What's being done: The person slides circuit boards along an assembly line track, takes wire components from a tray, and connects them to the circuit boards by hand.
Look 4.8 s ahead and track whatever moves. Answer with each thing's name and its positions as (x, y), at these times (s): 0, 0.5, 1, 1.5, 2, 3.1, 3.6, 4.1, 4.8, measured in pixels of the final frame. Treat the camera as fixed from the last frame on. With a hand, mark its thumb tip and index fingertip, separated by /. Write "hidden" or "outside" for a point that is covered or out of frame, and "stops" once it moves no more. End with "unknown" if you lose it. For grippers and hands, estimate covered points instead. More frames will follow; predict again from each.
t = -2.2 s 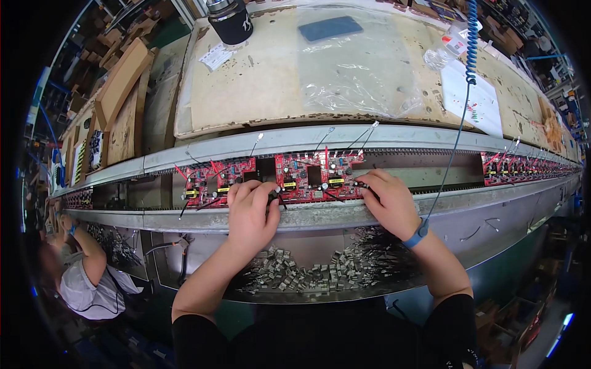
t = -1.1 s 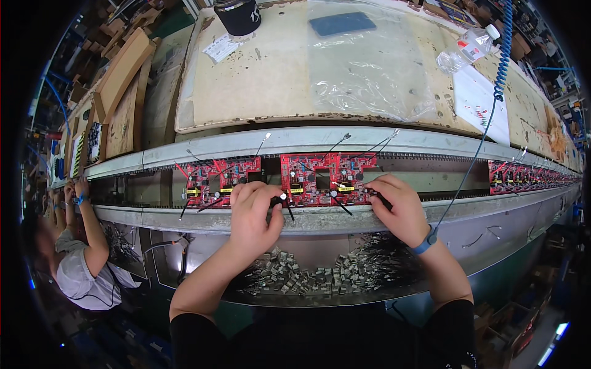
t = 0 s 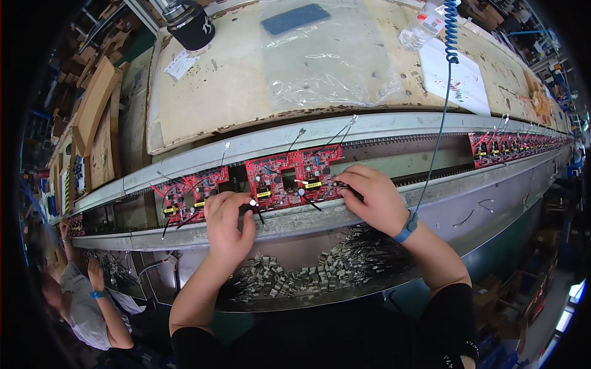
black wire with white plug: hidden hidden hidden hidden hidden (213, 267) (203, 190) (256, 152) (271, 162)
left hand: (246, 214)/(247, 200) (245, 214)/(247, 200) (248, 212)/(249, 198) (242, 212)/(238, 197) (212, 273)/(210, 271) (215, 287)/(212, 282) (206, 206)/(211, 209) (259, 161)/(257, 166) (270, 171)/(264, 170)
right hand: (346, 191)/(340, 178) (345, 192)/(339, 179) (346, 190)/(340, 178) (346, 186)/(341, 175) (349, 183)/(344, 172) (382, 255)/(376, 247) (377, 257)/(378, 248) (378, 248)/(382, 241) (377, 253)/(380, 246)

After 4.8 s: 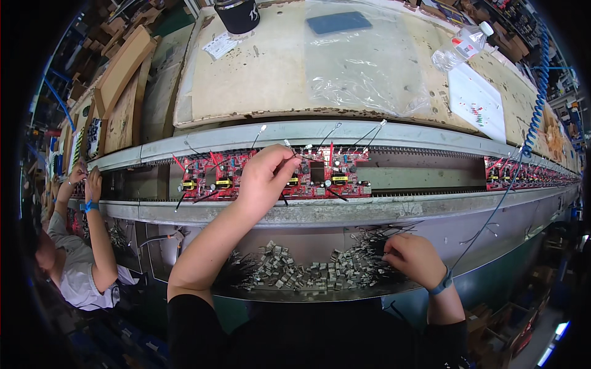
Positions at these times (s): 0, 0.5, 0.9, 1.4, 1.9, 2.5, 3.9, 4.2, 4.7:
black wire with white plug: (298, 154) (260, 137) (294, 171) stops
black wire with white plug: hidden hidden (397, 251) (386, 223) (372, 158) (365, 161) (363, 164) (367, 176) (364, 176)
left hand: (297, 162)/(291, 160) (257, 154)/(263, 155) (301, 179)/(298, 180) (301, 178)/(300, 179) (303, 180)/(301, 180) (285, 186)/(283, 166) (259, 206)/(265, 194) stops
right hand: (386, 258)/(390, 251) (398, 257)/(401, 253) (398, 262)/(401, 257) (389, 231)/(389, 227) (364, 163)/(366, 159) (359, 166)/(362, 164) (361, 168)/(367, 166) (362, 184)/(365, 182) (359, 184)/(365, 182)

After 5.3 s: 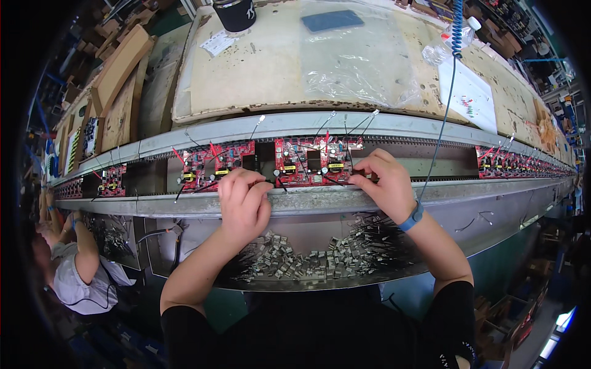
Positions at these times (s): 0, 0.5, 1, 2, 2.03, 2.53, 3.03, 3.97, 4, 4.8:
red circuit board: (319, 161) (319, 161) (390, 159) (451, 160) stops
red circuit board: (217, 166) (217, 166) (216, 168) (308, 159) stops
left hand: (260, 195)/(267, 186) (264, 196)/(263, 181) (182, 162)/(173, 146) (266, 190)/(262, 162) (267, 191)/(263, 162) (282, 186)/(270, 144) (293, 187)/(290, 137) (293, 184)/(292, 135) (293, 184)/(292, 135) (294, 177)/(292, 134)
right hand: (354, 177)/(361, 172) (279, 230)/(271, 205) (349, 217)/(353, 183) (375, 177)/(377, 159) (370, 177)/(372, 158) (352, 181)/(356, 157) (352, 182)/(354, 161) (353, 180)/(354, 159) (353, 180)/(355, 159) (348, 158)/(346, 131)

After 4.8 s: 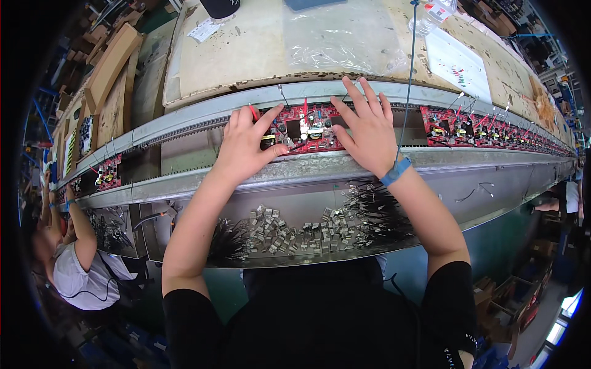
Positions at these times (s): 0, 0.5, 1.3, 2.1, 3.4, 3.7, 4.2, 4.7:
small metal connector: hidden hidden (301, 226) (312, 206) (349, 143) (347, 143) (344, 142) (339, 142)
left hand: (285, 150)/(280, 107) (287, 148)/(281, 105) (283, 203)/(268, 184) (288, 239)/(290, 232) (288, 240)/(291, 233) (291, 241)/(293, 233) (299, 240)/(302, 231) (311, 218)/(309, 217)
right hand: (338, 127)/(335, 100) (344, 127)/(337, 104) (312, 232)/(311, 222) (316, 215)/(310, 208) (355, 148)/(353, 141) (357, 149)/(355, 143) (361, 150)/(354, 145) (320, 223)/(308, 213)

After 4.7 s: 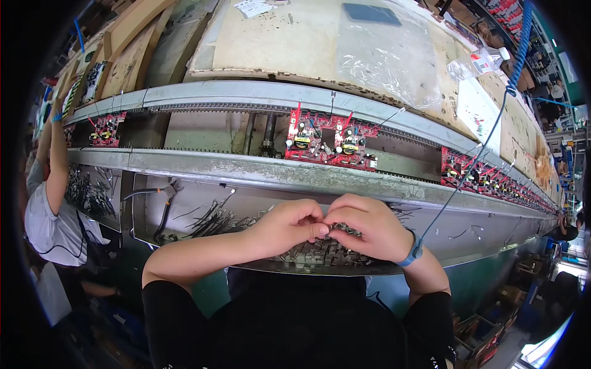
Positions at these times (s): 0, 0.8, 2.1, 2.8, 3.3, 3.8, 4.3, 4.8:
small metal connector: (328, 228) (319, 176) (332, 155) hidden hidden hidden hidden hidden
left hand: (324, 230)/(321, 228) (319, 231)/(323, 225) (323, 242)/(329, 234) (323, 243)/(329, 235) (323, 243)/(330, 235) (323, 246)/(331, 237) (321, 245)/(329, 237) (301, 199)/(308, 192)
right hand: (334, 237)/(327, 226) (327, 188)/(317, 176) (339, 159)/(338, 154) (339, 158)/(338, 155) (340, 159)/(338, 156) (339, 159)/(339, 156) (337, 160)/(337, 157) (357, 166)/(348, 155)

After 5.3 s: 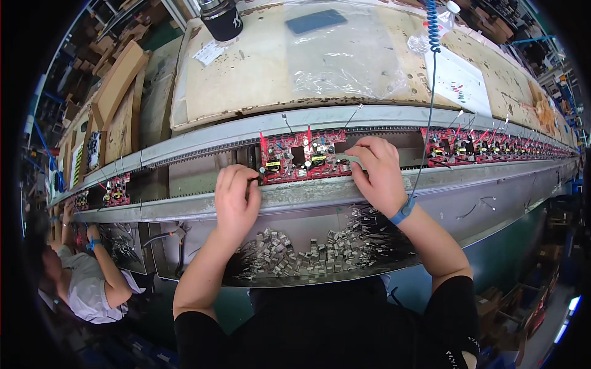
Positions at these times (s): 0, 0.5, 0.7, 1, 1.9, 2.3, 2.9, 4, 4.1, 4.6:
left hand: (253, 183)/(254, 177) (248, 170)/(250, 162) (252, 165)/(254, 159) (259, 163)/(261, 163) (266, 170)/(265, 170) (267, 171)/(263, 172) (264, 171)/(262, 171) (245, 175)/(244, 162) (228, 196)/(225, 183) (217, 255)/(214, 249)
right hand: (356, 164)/(351, 152) (353, 169)/(349, 158) (352, 170)/(348, 158) (352, 170)/(348, 158) (354, 175)/(350, 162) (354, 176)/(350, 162) (353, 177)/(351, 163) (355, 168)/(352, 157) stops

